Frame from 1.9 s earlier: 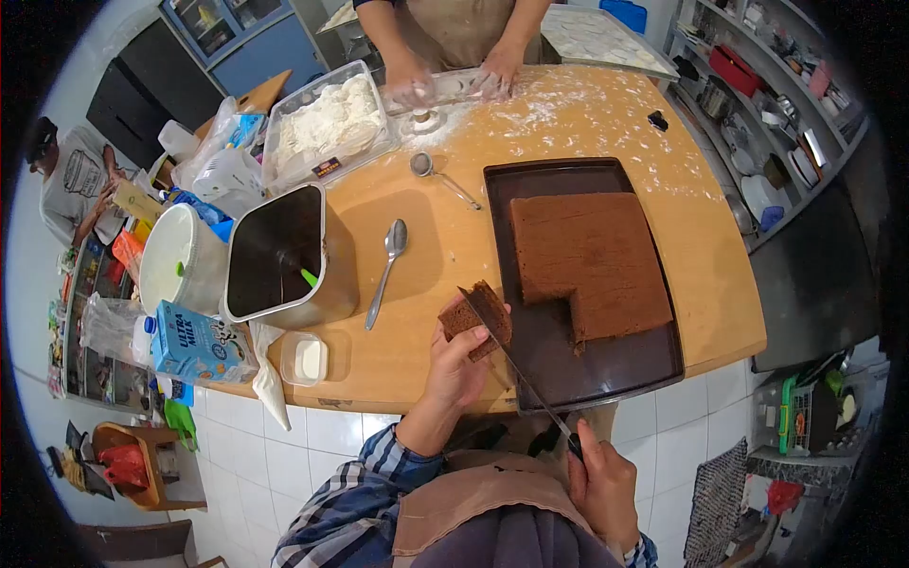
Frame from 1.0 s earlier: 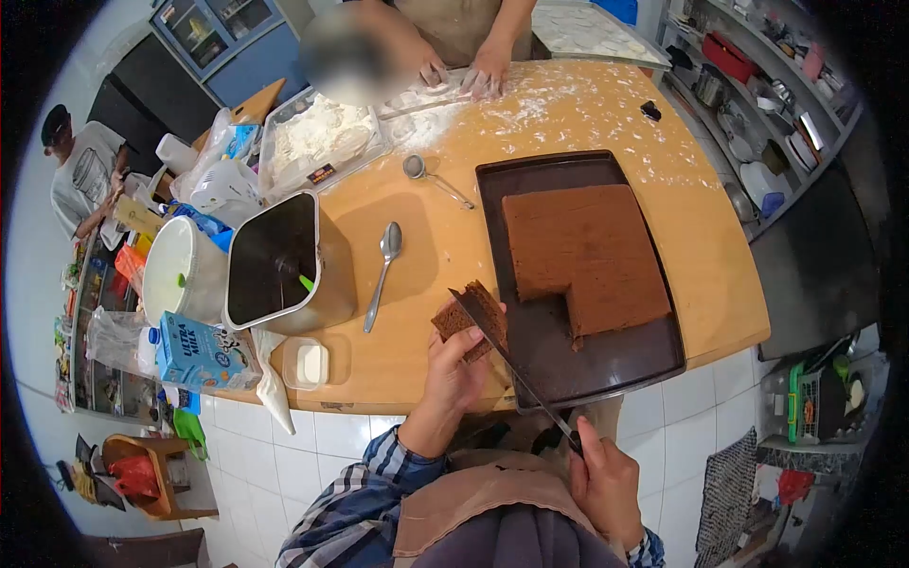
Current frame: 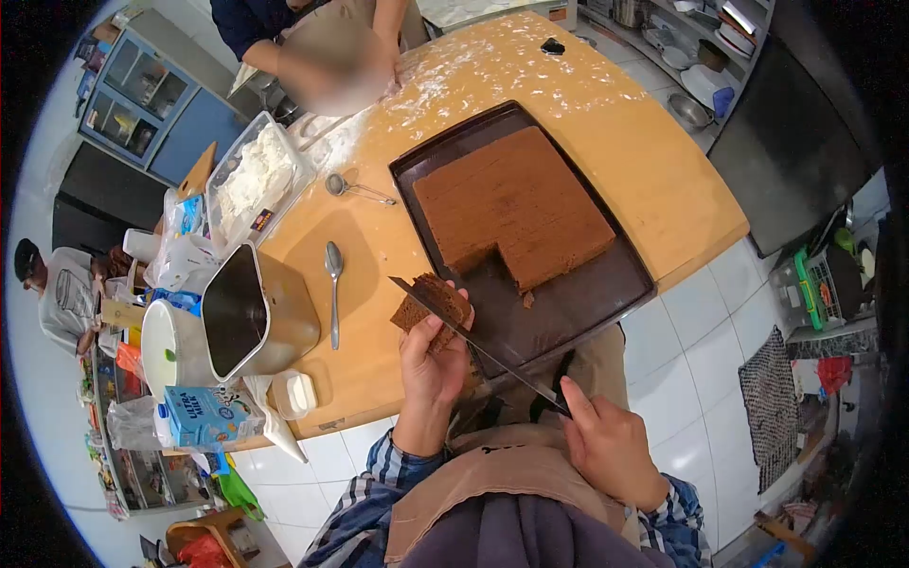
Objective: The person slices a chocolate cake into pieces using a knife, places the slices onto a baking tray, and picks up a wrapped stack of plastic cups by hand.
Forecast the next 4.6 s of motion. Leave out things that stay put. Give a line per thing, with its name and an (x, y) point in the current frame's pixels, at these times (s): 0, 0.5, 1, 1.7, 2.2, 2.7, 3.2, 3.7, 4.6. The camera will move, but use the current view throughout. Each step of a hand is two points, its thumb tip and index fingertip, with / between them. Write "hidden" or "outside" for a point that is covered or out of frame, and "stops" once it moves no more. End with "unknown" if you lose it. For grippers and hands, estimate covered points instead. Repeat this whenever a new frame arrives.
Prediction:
long knife with black handle: (486, 354) (493, 354) (498, 350) (497, 346) (502, 338) (506, 344) (511, 346) (511, 336) (469, 352)
chocolate cake piece (sliceable stack): (430, 311) (438, 312) (448, 311) (455, 316) (468, 322) (471, 324) (468, 320) (452, 330) (420, 323)
left hand: (429, 315)/(430, 282) (437, 315)/(438, 282) (449, 316)/(450, 283) (457, 319)/(456, 286) (472, 326)/(473, 293) (469, 328)/(474, 295) (468, 324)/(474, 296) (454, 330)/(460, 304) (420, 332)/(417, 297)
right hand: (568, 427)/(566, 381) (574, 428)/(575, 382) (577, 428)/(580, 381) (572, 421)/(576, 378) (567, 409)/(571, 370) (568, 409)/(568, 367) (569, 412)/(573, 376) (567, 411)/(569, 376) (544, 437)/(546, 395)

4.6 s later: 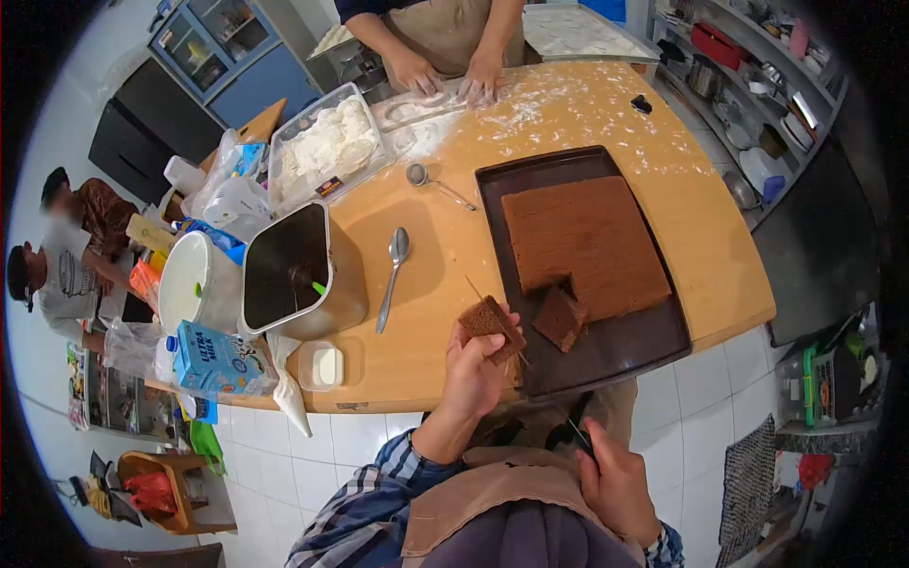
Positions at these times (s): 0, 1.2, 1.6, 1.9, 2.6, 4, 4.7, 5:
long knife with black handle: (528, 366) (531, 366) (532, 364) (531, 359) (535, 359) (549, 363) (547, 369) (546, 370)
chocolate cake piece (sliceable stack): (491, 328) (497, 324) (497, 323) (500, 322) (513, 327) (537, 335) (538, 337) (529, 340)
left hand: (492, 337)/(493, 304) (496, 335)/(499, 299) (498, 333)/(502, 298) (501, 332)/(507, 298) (516, 336)/(519, 303) (541, 341)/(543, 311) (540, 345)/(543, 318) (531, 344)/(538, 319)
right hand: (577, 458)/(589, 419) (586, 456)/(595, 419) (584, 455)/(596, 414) (585, 454)/(597, 413) (590, 447)/(601, 409) (586, 437)/(597, 403) stops

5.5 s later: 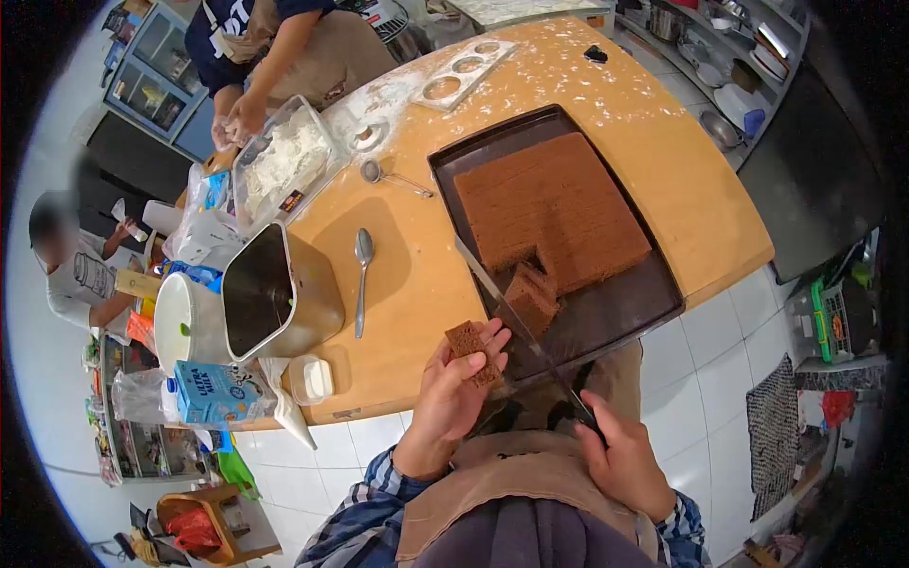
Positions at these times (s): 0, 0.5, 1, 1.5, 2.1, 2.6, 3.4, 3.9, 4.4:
long knife with black handle: (528, 338) (487, 346) (482, 353) (483, 353) (488, 343) (485, 345) (487, 348) (489, 338) (488, 332)
chocolate cake piece (sliceable stack): (473, 351) (442, 319) (438, 313) (441, 314) (444, 303) (438, 304) (440, 304) (451, 300) (460, 302)
left hand: (479, 353)/(480, 322) (388, 301)/(441, 284) (382, 296)/(433, 281) (386, 295)/(438, 282) (433, 311)/(437, 273) (429, 309)/(433, 271) (433, 309)/(443, 268) (449, 305)/(453, 274) (449, 307)/(469, 279)
right hand: (580, 431)/(586, 395) (553, 437)/(559, 397) (551, 432)/(554, 389) (555, 433)/(556, 391) (557, 429)/(561, 387) (557, 433)/(562, 389) (558, 433)/(565, 389) (564, 422)/(568, 381) (557, 414)/(562, 373)

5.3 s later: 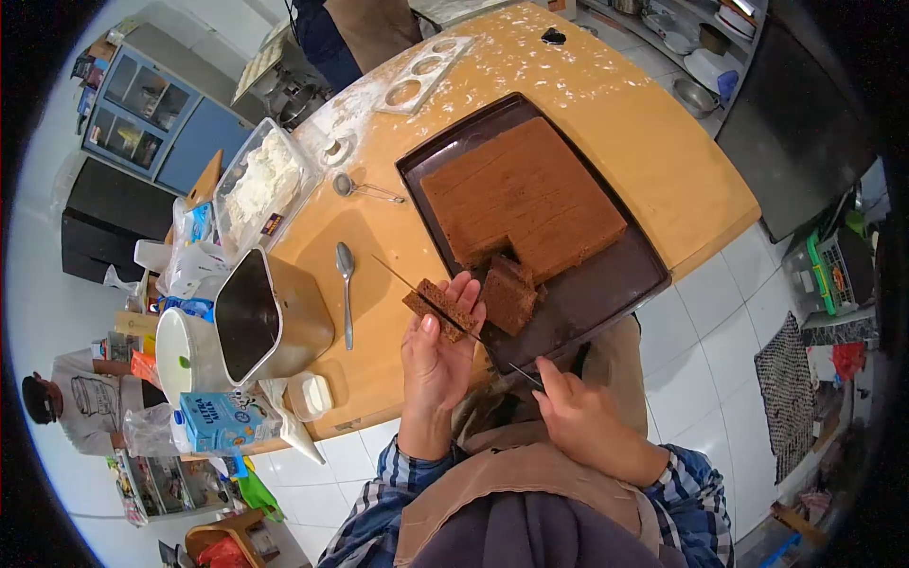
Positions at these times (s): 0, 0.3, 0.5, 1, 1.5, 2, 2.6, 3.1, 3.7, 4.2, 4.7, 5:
long knife with black handle: (470, 334) (470, 331) (474, 329) (482, 334) (515, 321) (571, 293) (631, 334) (607, 336) (605, 348) (593, 344) (594, 342) (601, 338)
chocolate cake piece (sliceable stack): (440, 310) (451, 309) (459, 310) (480, 313) (491, 307) (499, 300) (506, 295) (507, 294) (496, 298) (467, 298) (489, 292) (476, 294)
left hand: (426, 316)/(445, 281) (435, 317)/(453, 282) (445, 320)/(465, 283) (455, 329)/(474, 291) (478, 331)/(459, 300) (516, 359)/(458, 305) (533, 327)/(460, 266) (532, 326)/(463, 272) (517, 322)/(453, 276) (489, 318)/(428, 275) (516, 312)/(446, 266) (500, 304)/(436, 269)
right hand: (537, 399)/(542, 361) (533, 392)/(538, 357) (540, 393)/(546, 358) (547, 402)/(552, 365) (573, 400)/(573, 366) (609, 392)/(614, 361) (704, 405)/(711, 379) (682, 388)/(684, 367) (677, 397)/(681, 371) (673, 397)/(677, 377) (665, 394)/(670, 374) (679, 399)/(685, 377)

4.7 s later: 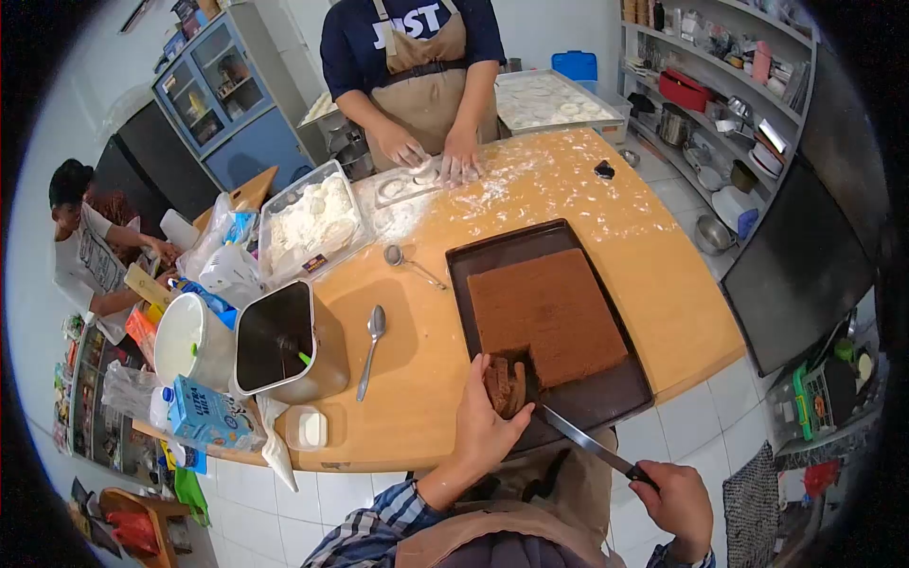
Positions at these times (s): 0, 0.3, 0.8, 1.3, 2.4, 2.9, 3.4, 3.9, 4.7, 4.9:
long knife with black handle: (582, 440) (589, 438) (624, 432) (632, 435) (631, 430) (639, 394) (630, 469) (608, 469) (599, 442) (598, 443)
chocolate cake piece (sliceable stack): (506, 385) (493, 384) (421, 254) (480, 236) (488, 247) stops
left hand: (524, 405)/(480, 356) (513, 396)/(468, 356) (423, 253)/(389, 234) (485, 232)/(471, 205) (506, 257)/(483, 215) (489, 304)/(471, 252) (525, 403)/(522, 371) (530, 399)/(542, 354) (535, 391)/(554, 353) (536, 391)/(555, 353)
right hand: (633, 488)/(640, 473) (644, 493)/(651, 476) (672, 489)/(669, 473) (676, 499)/(674, 483) (673, 493)/(672, 477) (633, 480)/(639, 450) (651, 546)/(654, 510) (633, 532)/(633, 500) (628, 517)/(627, 489) (633, 517)/(630, 489)

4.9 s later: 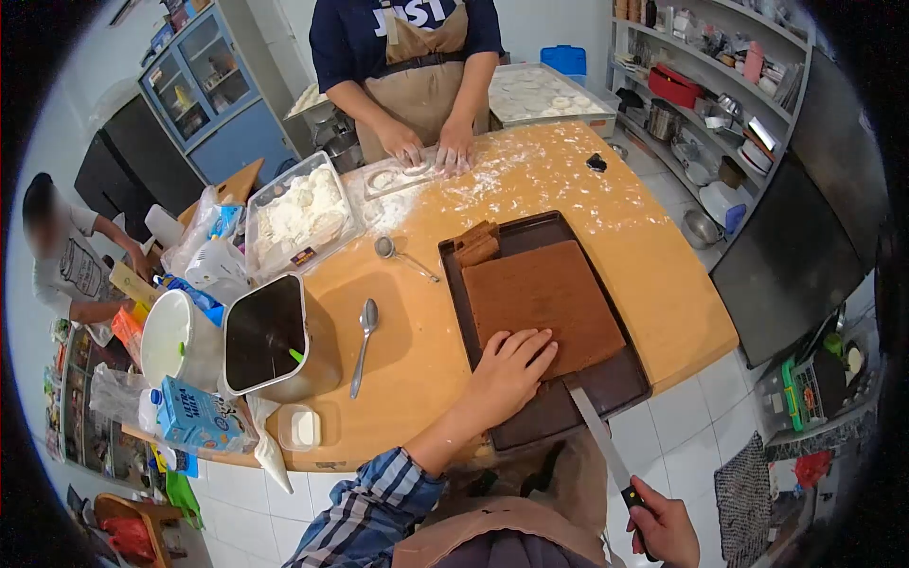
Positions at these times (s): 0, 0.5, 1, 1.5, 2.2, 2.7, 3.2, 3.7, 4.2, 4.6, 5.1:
long knife with black handle: (599, 435) (602, 459) (590, 456) (577, 439) (602, 460) (588, 434) (595, 444) (582, 424) (583, 427) (591, 447) (655, 456)
chocolate cake block: hidden hidden hidden hidden hidden (545, 352) (545, 352) (555, 350) (556, 354) (555, 369) (544, 371)
left hand: (536, 384)/(555, 346) (536, 383)/(556, 349) (537, 383)/(557, 347) (535, 383)/(556, 348) (536, 381)/(559, 346) (544, 386)/(564, 345) (545, 383)/(565, 342) (546, 383)/(563, 340) (546, 388)/(564, 344) (546, 402)/(559, 357) (538, 396)/(531, 349)
right hand: (638, 507)/(632, 479) (637, 519)/(631, 491) (624, 522)/(617, 494) (604, 507)/(602, 478) (629, 522)/(624, 494) (609, 498)/(607, 469) (620, 510)/(619, 481) (597, 489)/(602, 456) (600, 496)/(604, 465) (613, 515)/(614, 482) (689, 533)/(683, 504)

